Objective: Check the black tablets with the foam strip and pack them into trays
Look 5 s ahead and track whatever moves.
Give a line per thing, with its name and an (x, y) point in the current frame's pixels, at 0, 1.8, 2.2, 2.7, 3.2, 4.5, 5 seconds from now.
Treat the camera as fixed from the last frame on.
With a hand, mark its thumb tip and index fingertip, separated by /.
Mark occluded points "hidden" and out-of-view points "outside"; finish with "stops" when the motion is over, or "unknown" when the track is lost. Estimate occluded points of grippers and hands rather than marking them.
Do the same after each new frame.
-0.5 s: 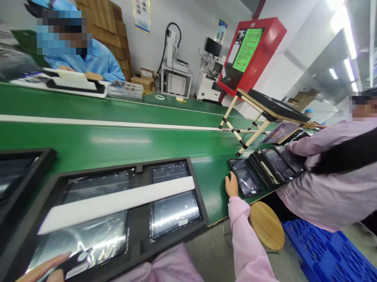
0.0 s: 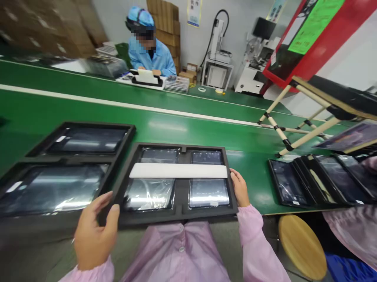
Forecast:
white foam strip: (178, 171) (128, 182) (175, 192) (167, 194) (179, 224) (170, 179) (172, 179)
black tray with two tablets: (178, 185) (221, 183) (252, 186) (259, 183) (249, 176) stops
left hand: (114, 206)/(106, 193) (126, 166)/(145, 166) (177, 178)/(184, 177) (171, 182)/(170, 176) (164, 243)/(178, 213) (89, 212)/(97, 201) (92, 213)/(97, 203)
right hand: (232, 174)/(229, 170) (258, 227)/(254, 222) (256, 226)/(251, 233) (254, 222)/(248, 235) (190, 237)/(185, 211) (182, 184)/(177, 177) unknown

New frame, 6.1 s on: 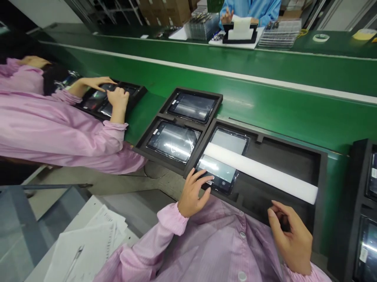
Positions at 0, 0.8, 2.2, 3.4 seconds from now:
white foam strip: (259, 172) (259, 172) (227, 201) hidden
black tray with one tablet: (254, 179) (254, 179) (254, 179) (322, 196)
left hand: (207, 188)/(212, 178) (214, 195)/(223, 186) (200, 200)/(200, 186) unknown
right hand: (271, 211)/(272, 203) (272, 211)/(272, 204) (264, 224)/(258, 204) outside

